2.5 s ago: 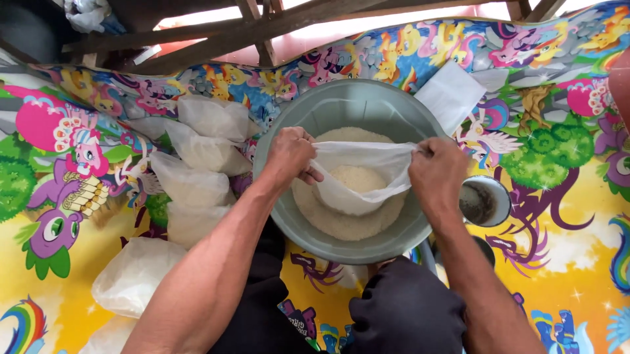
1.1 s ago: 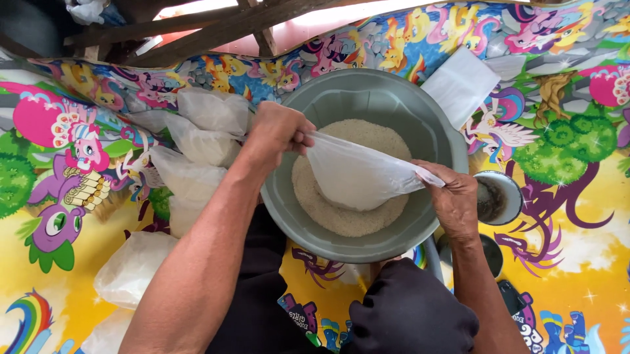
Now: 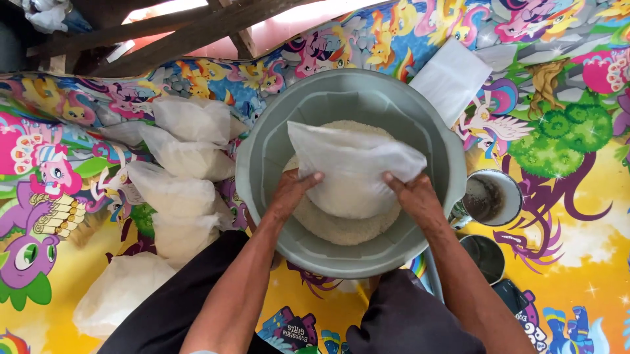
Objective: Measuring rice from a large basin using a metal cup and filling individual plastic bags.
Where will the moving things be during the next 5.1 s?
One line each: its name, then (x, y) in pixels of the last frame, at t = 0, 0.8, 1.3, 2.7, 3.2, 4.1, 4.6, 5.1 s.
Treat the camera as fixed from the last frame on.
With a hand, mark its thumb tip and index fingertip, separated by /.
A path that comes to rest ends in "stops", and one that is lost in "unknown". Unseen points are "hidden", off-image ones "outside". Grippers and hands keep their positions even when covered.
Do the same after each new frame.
plastic bag of rice: (352, 175) (344, 182) (338, 190) (370, 169) (354, 132) (118, 208) (118, 241) (122, 234)
left hand: (321, 175)/(319, 172) (316, 172)/(316, 184) (304, 179)/(303, 181) (285, 135)/(310, 119) (355, 137)/(386, 140) (102, 186)/(144, 188) (59, 254)/(95, 251) (83, 236)/(74, 235)
right hand: (379, 168)/(391, 188) (333, 205)/(340, 173) (341, 197)/(344, 203) (414, 134)/(414, 126) (366, 80)/(376, 68) (89, 215)/(128, 238) (110, 248)/(137, 249) (153, 248)/(145, 242)

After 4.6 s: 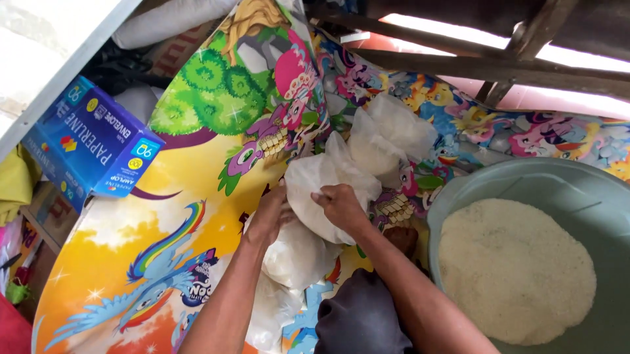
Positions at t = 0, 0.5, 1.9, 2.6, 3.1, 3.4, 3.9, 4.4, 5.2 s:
left hand: (288, 177)/(290, 187) (297, 172)/(284, 165) (396, 193)/(385, 168) (448, 266)/(448, 250) (454, 272)/(445, 252) (426, 246)/(404, 225) (410, 239)/(401, 200) (414, 238)/(405, 199) (415, 236)/(404, 197)
right hand: (312, 195)/(330, 209) (342, 218)/(338, 208) outside outside outside (619, 294)/(609, 278) (532, 249)/(536, 241) (531, 228)/(526, 222) (508, 222)/(505, 214)

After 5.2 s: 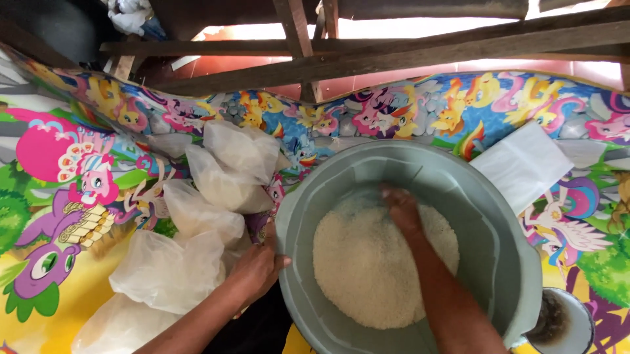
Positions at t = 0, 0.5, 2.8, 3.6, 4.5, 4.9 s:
steel measuring cup: hidden hidden outside (368, 215) (376, 211) (376, 211)
green and white enamel mug: (559, 323) (559, 323) (559, 323) (559, 323) (559, 323) (543, 316)
left hand: (284, 260)/(264, 221) (286, 258)/(268, 219) (294, 245)/(270, 208) (286, 243)/(275, 216) (285, 237)/(275, 216) (281, 248)/(270, 238)
right hand: (383, 195)/(380, 187) (329, 243)/(327, 241) outside (385, 224)/(386, 228) (511, 329)/(502, 336) (547, 343)/(547, 338)

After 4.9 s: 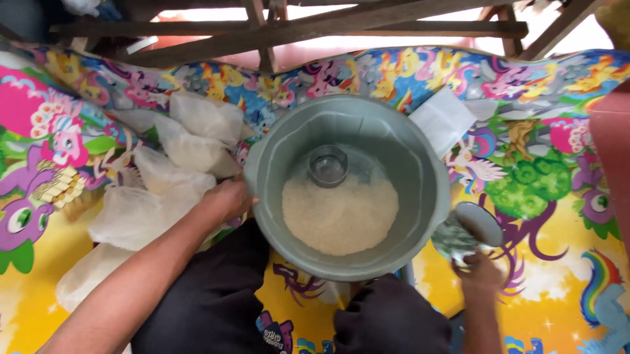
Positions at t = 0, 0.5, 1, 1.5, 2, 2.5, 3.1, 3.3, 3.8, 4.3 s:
green and white enamel mug: (467, 232) (442, 190) (382, 170) (370, 202) (351, 214) (374, 201) (373, 198) (368, 202) (364, 207) (399, 175)
left hand: (252, 201)/(242, 196) (292, 211)/(286, 206) (319, 210)/(300, 196) (321, 208)/(309, 211) (331, 207)/(325, 214) (346, 202)/(352, 213) (330, 212)/(323, 211) (332, 215)/(326, 223) (334, 191)/(336, 200) (325, 174)/(318, 167)
right hand: (472, 255)/(473, 253) (487, 229)/(486, 228) (379, 202)/(381, 209) (368, 226)/(372, 233) (351, 217)/(360, 235) (363, 225)/(372, 227) (368, 225)/(367, 234) (359, 229)/(367, 232) (372, 216)/(387, 231) (411, 194)/(414, 211)

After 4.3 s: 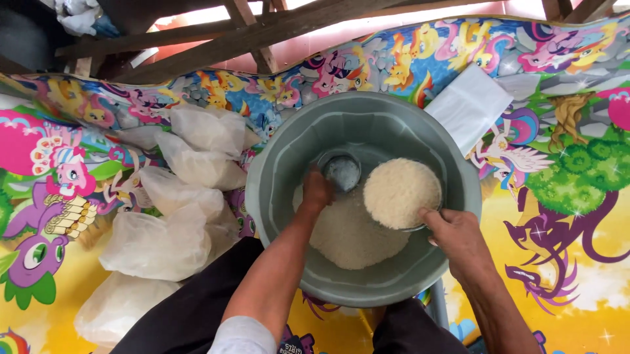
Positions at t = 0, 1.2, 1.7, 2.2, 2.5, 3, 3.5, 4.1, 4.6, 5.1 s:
steel measuring cup: (341, 172) (354, 201) (341, 218) stops
green and white enamel mug: (403, 195) (409, 193) (408, 195) (402, 200) (399, 195) (403, 189) (405, 186) (418, 170) (415, 191) (420, 197)
left hand: (329, 181)/(321, 173) (340, 202)/(335, 198) (309, 172)/(306, 173) (241, 211)/(248, 193) (250, 207)/(250, 192) (258, 202)/(253, 195) (259, 209)/(253, 201) (256, 210)/(250, 198) (259, 207)/(252, 193) (257, 206)/(253, 191)
right hand: (420, 210)/(425, 229) (424, 195)/(445, 206) (421, 192)/(441, 204) (410, 191)/(440, 210) (414, 179)/(445, 211) (422, 169)/(453, 206) (413, 154)/(453, 193) (418, 147)/(462, 161) (411, 157)/(453, 186) (440, 140)/(461, 185)

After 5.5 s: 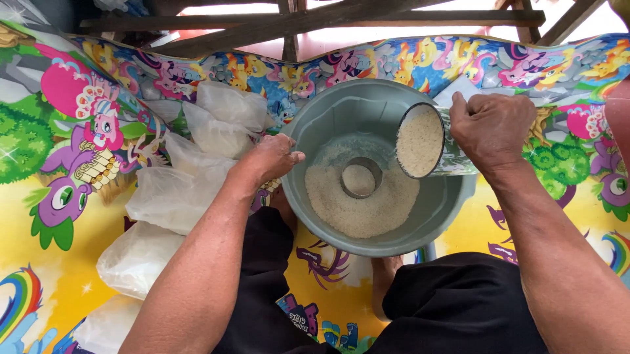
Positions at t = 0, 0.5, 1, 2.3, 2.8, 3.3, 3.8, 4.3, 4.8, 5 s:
green and white enamel mug: (433, 141) (437, 138) (431, 137) (430, 128) (423, 128) (422, 127) (429, 122) (428, 122) (422, 123) (423, 124)
left hand: (297, 157)/(289, 151) (291, 158)/(285, 152) (285, 159)/(279, 152) stops
right hand: (461, 93)/(467, 127) (464, 87)/(468, 119) (456, 84)/(459, 121) (456, 75)/(459, 107) (447, 76)/(451, 111) (446, 77)/(451, 107) (458, 73)/(458, 104) (454, 70)/(457, 104) (447, 74)/(450, 102) (446, 73)/(449, 102)

